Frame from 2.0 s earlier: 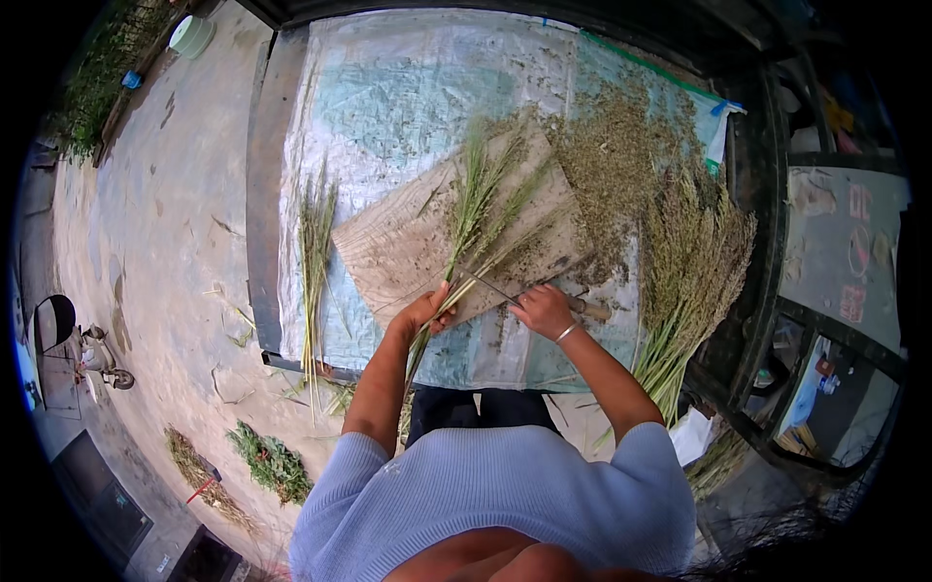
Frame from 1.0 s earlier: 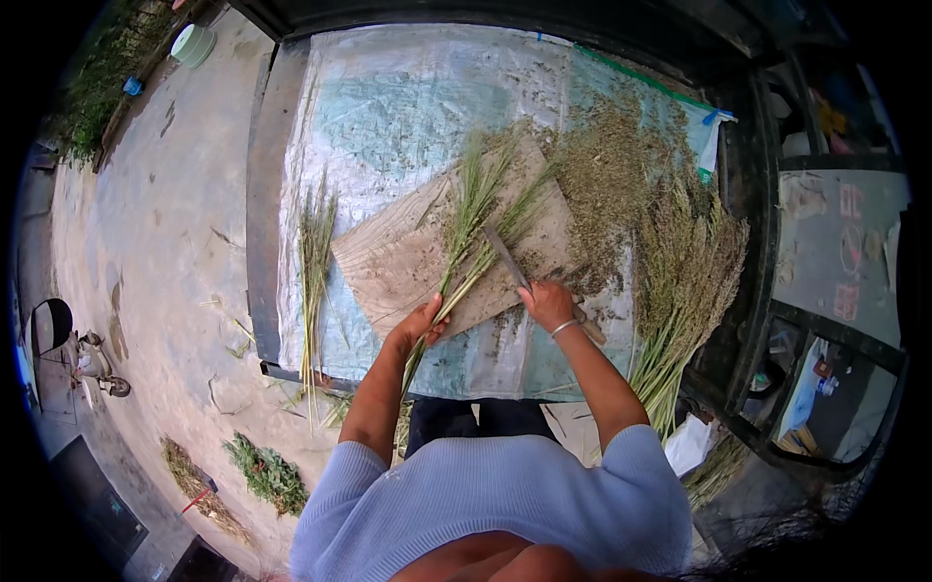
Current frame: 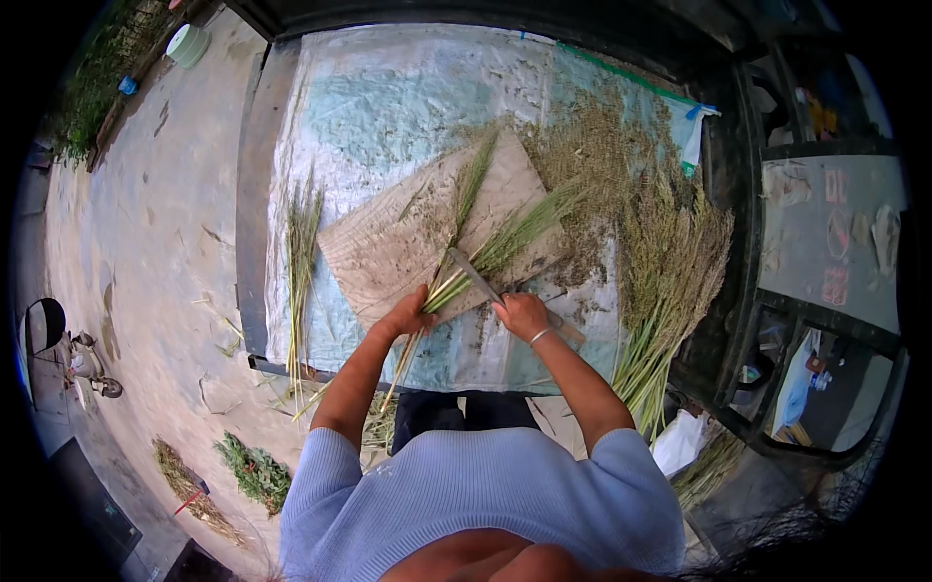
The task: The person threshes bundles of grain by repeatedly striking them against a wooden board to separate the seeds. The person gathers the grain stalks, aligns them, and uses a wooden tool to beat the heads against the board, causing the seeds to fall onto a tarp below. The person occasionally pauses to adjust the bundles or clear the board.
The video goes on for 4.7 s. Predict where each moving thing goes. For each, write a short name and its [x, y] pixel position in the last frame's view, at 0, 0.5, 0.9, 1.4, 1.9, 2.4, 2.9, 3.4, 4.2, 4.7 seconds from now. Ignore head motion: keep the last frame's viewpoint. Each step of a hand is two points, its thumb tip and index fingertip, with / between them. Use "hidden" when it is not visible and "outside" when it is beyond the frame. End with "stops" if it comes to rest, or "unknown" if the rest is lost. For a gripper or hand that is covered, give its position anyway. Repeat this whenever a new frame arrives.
cleaver with wooden handle: [486, 288] [514, 249] [486, 277] [508, 267] [486, 280] [503, 293] stops
bundle of thin green stalks: [457, 276] [454, 260] [451, 261] [451, 255] [451, 255] [459, 268] stops
left hand: [434, 316]/[427, 299] [412, 292]/[411, 277] [407, 290]/[407, 276] [407, 288]/[403, 284] [420, 296]/[407, 292] [434, 295]/[449, 319] [433, 298]/[447, 312] [449, 306]/[456, 310] [440, 306]/[445, 309] [439, 307]/[433, 314]
right hand: [494, 306]/[506, 305] [520, 267]/[534, 273] [494, 291]/[508, 288] [517, 284]/[530, 283] [498, 304]/[510, 304] [509, 316]/[519, 316] [513, 320]/[524, 318] [512, 318]/[522, 316] stops

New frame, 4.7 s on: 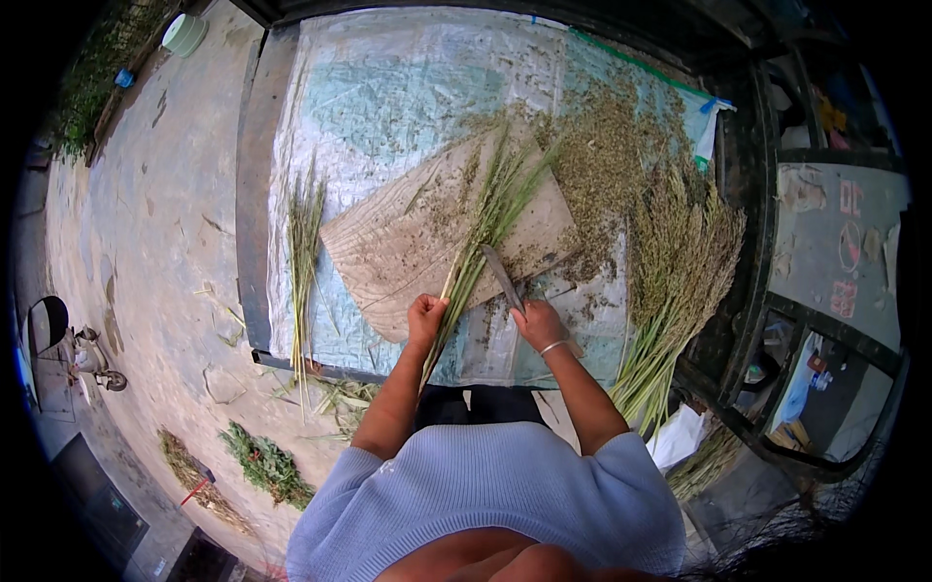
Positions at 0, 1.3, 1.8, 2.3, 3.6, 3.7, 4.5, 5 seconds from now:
cleaver with wooden handle: [507, 287] [573, 220] [566, 227] [556, 245] [502, 261] [520, 247] [508, 314] [515, 212]
bundle of thin green stalks: [470, 262] [476, 245] [475, 248] [468, 250] [468, 252] [467, 256] [452, 258] [458, 260]
left hand: [446, 300]/[440, 307] [451, 293]/[437, 290] [444, 292]/[434, 291] [432, 287]/[426, 280] [445, 294]/[451, 313] [444, 294]/[450, 313] [446, 279]/[454, 297] [446, 286]/[445, 312]
right hand: [513, 312]/[525, 310] [571, 239]/[579, 246] [563, 246]/[573, 256] [560, 265]/[573, 271] [515, 279]/[530, 281] [528, 264]/[542, 268] [515, 337]/[528, 337] [521, 241]/[535, 246]

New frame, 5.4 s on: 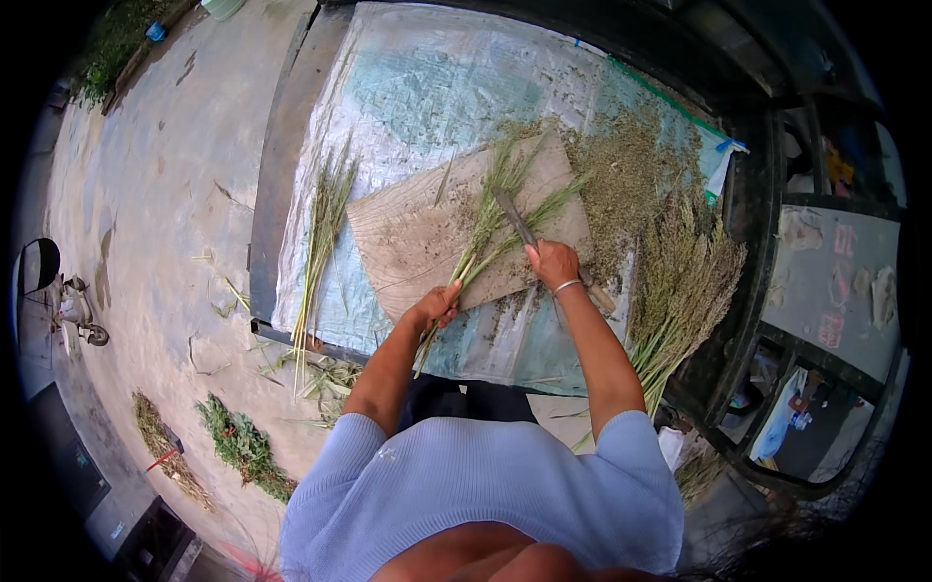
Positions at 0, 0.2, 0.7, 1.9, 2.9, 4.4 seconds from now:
cleaver with wooden handle: [520, 227] [501, 272] [519, 246] [527, 214] [598, 211] [563, 394]
bundle of thin green stalks: [472, 258] [472, 258] [477, 256] [478, 252] [464, 299] [321, 266]
left hand: [461, 280]/[454, 306] [460, 280]/[453, 307] [465, 284]/[458, 309] [451, 286]/[455, 304] [439, 316]/[431, 325] [342, 285]/[315, 278]
right hand: [525, 253]/[538, 256] [514, 278]/[528, 276] [530, 263]/[544, 267] [534, 240]/[548, 243] [595, 230]/[604, 239] [571, 405]/[577, 409]

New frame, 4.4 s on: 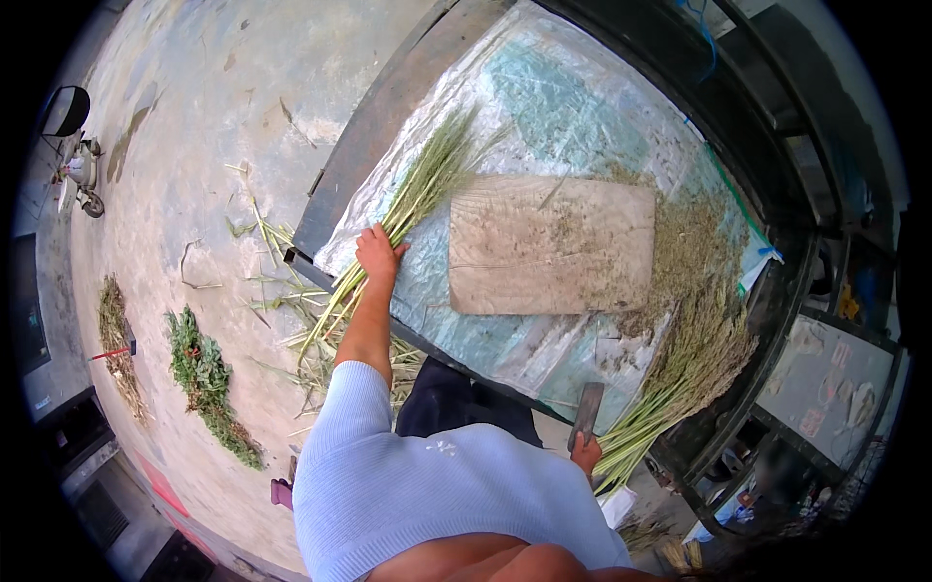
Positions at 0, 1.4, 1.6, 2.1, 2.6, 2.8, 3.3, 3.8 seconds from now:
cleaver with wooden handle: [585, 418] [610, 356] [598, 355] [626, 385] stops
bundle of thin green stalks: [400, 218] [452, 139] stops
left hand: [402, 247]/[377, 229] [398, 302]/[384, 291] [388, 376]/[379, 371] [453, 368]/[446, 364] unknown
right hand: [580, 431]/[581, 437] [576, 365]/[576, 369] [567, 354]/[568, 355] [644, 412]/[662, 423] [648, 415]/[651, 415] [648, 417]/[648, 415] [653, 410]/[650, 415] [669, 414]/[665, 413]

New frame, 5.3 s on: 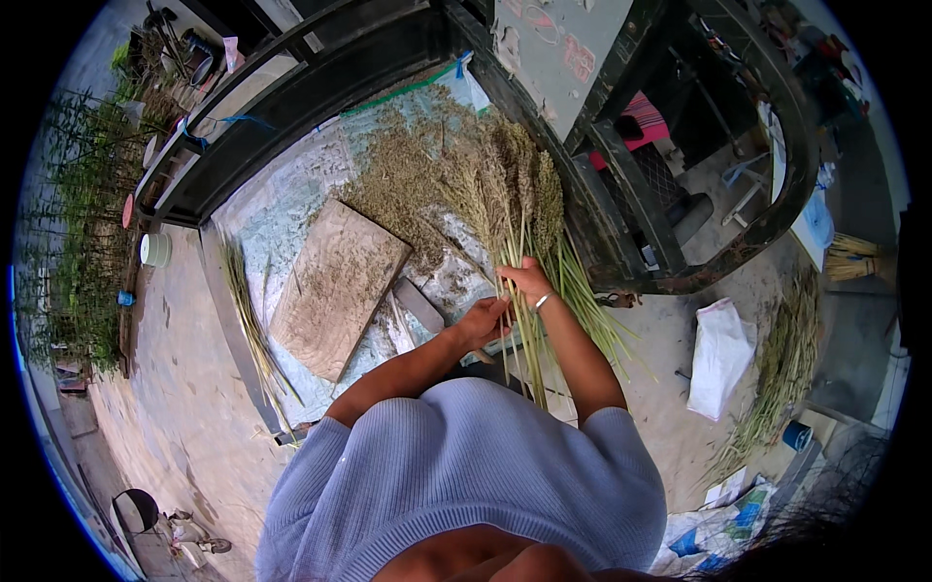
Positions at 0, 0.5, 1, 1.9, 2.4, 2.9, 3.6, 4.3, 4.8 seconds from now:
bundle of sorghum stalks with brown seed heads: [518, 255] [510, 252] [462, 244] [442, 246] [440, 256] [423, 258] [299, 214] [353, 201] [322, 191]
small bunch of sorghum stalks with pale seed heads: hidden hidden hidden hidden hidden hidden [548, 252] [454, 143] [339, 161]
left hand: [508, 296]/[511, 309] [459, 264]/[468, 272] [468, 268]/[472, 275] [454, 270]/[460, 271] [454, 270]/[462, 270] [443, 267]/[445, 270] [302, 251]/[301, 267] [373, 238]/[374, 249] [356, 223]/[352, 220]
right hand: [498, 266]/[501, 266] [505, 278]/[504, 289] [476, 273]/[473, 289] [457, 264]/[463, 272] [464, 289]/[468, 290] [490, 290]/[493, 287] [540, 278]/[546, 280] [458, 195]/[454, 198] [349, 209]/[349, 208]

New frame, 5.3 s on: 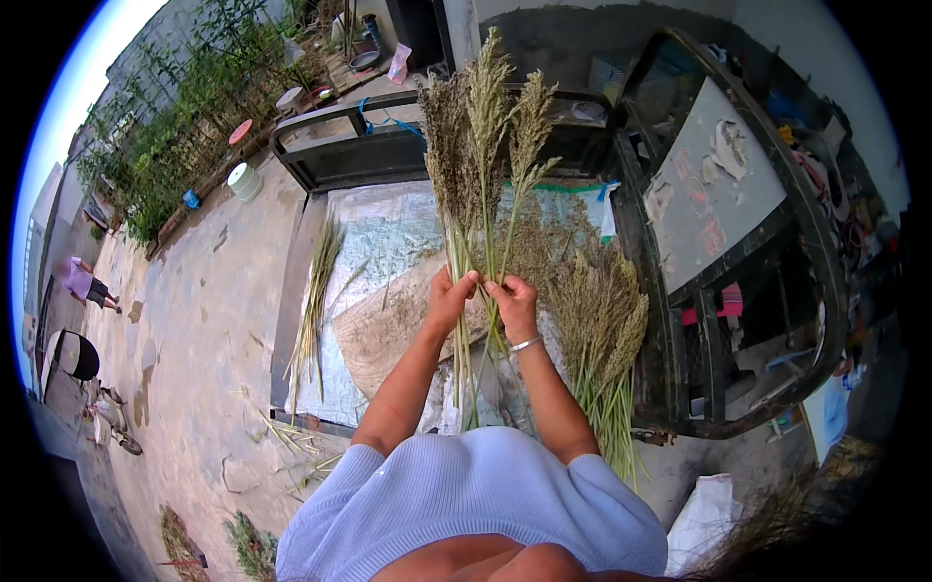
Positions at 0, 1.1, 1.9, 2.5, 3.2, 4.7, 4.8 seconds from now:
bundle of sorghum stalks with brown seed heads: [459, 240] [451, 244] [463, 244] [450, 244] [447, 240] [413, 354] [408, 355]
small bunch of sorghum stalks with pale seed heads: [498, 237] [505, 240] [484, 241] [455, 243] [454, 239] [417, 355] [412, 356]
left hand: [474, 272]/[472, 274] [465, 273]/[466, 271] [466, 273]/[468, 276] [454, 273]/[456, 273] [457, 267]/[453, 264] [404, 403]/[390, 410] [400, 404]/[386, 410]
right hand: [490, 285]/[490, 285] [485, 275]/[485, 273] [472, 283]/[478, 277] [462, 293]/[466, 295] [459, 301]/[462, 296] [516, 404]/[523, 406] [522, 412]/[530, 414]

